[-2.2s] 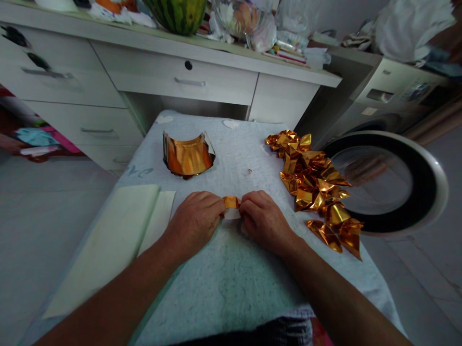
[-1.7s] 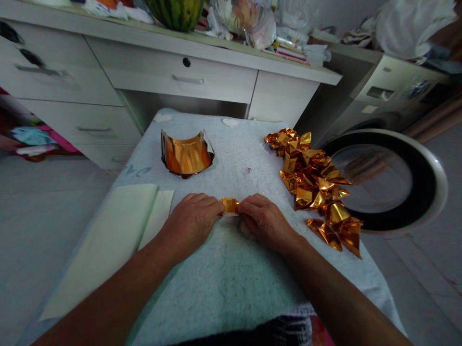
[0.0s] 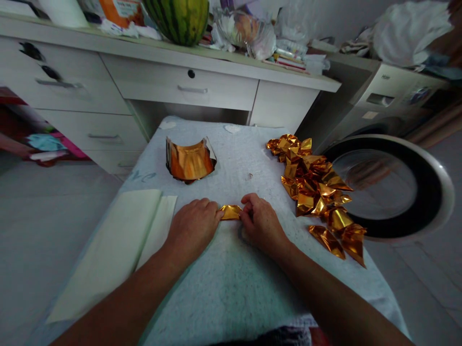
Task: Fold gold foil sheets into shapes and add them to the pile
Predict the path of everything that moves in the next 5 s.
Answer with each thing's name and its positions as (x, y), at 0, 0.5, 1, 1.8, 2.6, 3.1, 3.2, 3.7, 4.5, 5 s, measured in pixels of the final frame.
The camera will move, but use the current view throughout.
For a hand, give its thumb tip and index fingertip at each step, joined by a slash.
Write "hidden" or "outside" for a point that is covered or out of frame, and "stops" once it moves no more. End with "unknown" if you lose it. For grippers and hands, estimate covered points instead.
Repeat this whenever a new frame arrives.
left hand: (221, 212)/(213, 218) (220, 212)/(214, 218) (218, 213)/(211, 217) (213, 213)/(215, 215) (219, 221)/(219, 216) (215, 219)/(217, 216) (211, 221)/(216, 216) (213, 220)/(212, 219) (220, 214)/(210, 219) (215, 215)/(211, 218)
right hand: (242, 212)/(240, 204) (240, 212)/(241, 206) (240, 210)/(242, 205) (233, 215)/(233, 215) (231, 211)/(234, 211) (223, 214)/(234, 211) (224, 214)/(233, 211) stops

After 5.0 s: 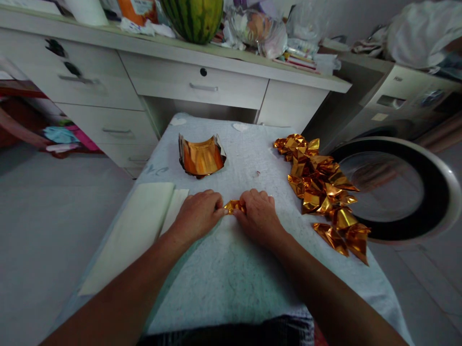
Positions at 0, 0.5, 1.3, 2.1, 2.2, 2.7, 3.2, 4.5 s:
folded gold foil piece: (232, 207) (235, 208) (236, 206) (235, 205) (235, 205) (237, 206) (236, 206) (240, 199)
left hand: (223, 209)/(219, 212) (223, 210)/(219, 213) (222, 210)/(220, 212) (228, 211)/(223, 210) (228, 211)/(223, 210) (228, 212)/(223, 210) (227, 211)/(224, 211) (228, 198)/(232, 201)
right hand: (235, 208)/(241, 207) (247, 208)/(250, 200) (237, 210)/(246, 204) (242, 210)/(245, 204) (244, 209)/(246, 205) (251, 210)/(246, 203) (257, 209)/(246, 201) (247, 208)/(247, 195)

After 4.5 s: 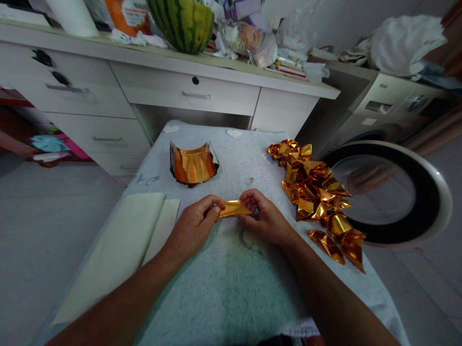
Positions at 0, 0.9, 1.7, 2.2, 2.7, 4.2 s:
right hand: (240, 217)/(240, 203) (241, 210)/(241, 213) (242, 209)/(240, 212) (240, 208)/(238, 210) (242, 207)/(236, 205) (242, 206)/(237, 206)

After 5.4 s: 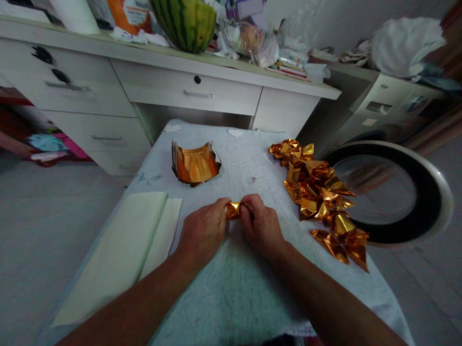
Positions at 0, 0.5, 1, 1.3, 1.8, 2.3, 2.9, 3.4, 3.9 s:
folded gold foil piece: (233, 210) (233, 209) (235, 208) (238, 207) (239, 198) (298, 187) (291, 189) stops
left hand: (226, 209)/(230, 206) (226, 209)/(232, 207) (226, 205)/(232, 206) (227, 205)/(234, 206) (225, 200)/(228, 196) (228, 203)/(228, 198) (229, 204)/(229, 199) (229, 209)/(230, 202) (228, 214)/(231, 204)
right hand: (243, 207)/(240, 206) (242, 208)/(240, 206) (246, 212)/(249, 209) (252, 210)/(252, 207) (259, 208)/(256, 207) (315, 185)/(311, 183) (320, 181)/(320, 176) (263, 200)/(253, 192) (259, 185)/(251, 178)

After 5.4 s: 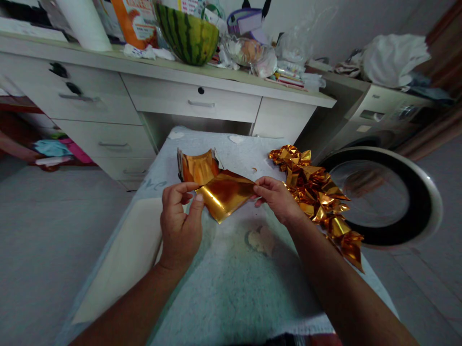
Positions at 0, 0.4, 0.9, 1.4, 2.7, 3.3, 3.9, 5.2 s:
gold foil sheet: (226, 194) (232, 203) (234, 201) (238, 196) (236, 212) (236, 213) stops
left hand: (200, 195)/(198, 187) (204, 193)/(204, 188) (208, 201)/(210, 189) (217, 205)/(219, 200) (233, 218)/(226, 200) (228, 212)/(228, 194) (228, 208)/(229, 211) (228, 208)/(227, 215)
right hand: (252, 187)/(254, 190) (258, 189)/(259, 193) (261, 188)/(262, 192) (266, 185)/(267, 189) (248, 202)/(247, 205) (248, 201)/(246, 193) (248, 202)/(250, 205) (250, 201)/(252, 206)

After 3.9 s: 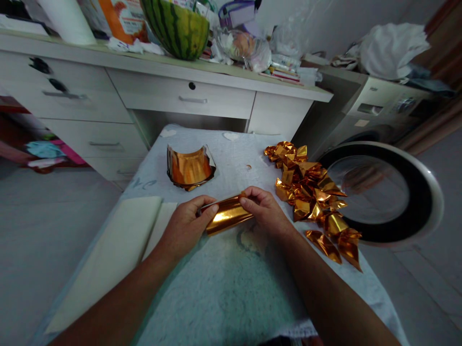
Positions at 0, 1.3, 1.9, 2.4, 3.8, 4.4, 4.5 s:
left hand: (218, 206)/(220, 210) (218, 206)/(218, 214) (218, 207)/(217, 215) (218, 211)/(219, 215) (230, 234)/(237, 229) (237, 246)/(239, 222) (239, 251)/(240, 222)
right hand: (238, 199)/(242, 203) (241, 199)/(244, 204) (240, 201)/(242, 205) (240, 205)/(241, 209) (239, 210)/(240, 215) stops

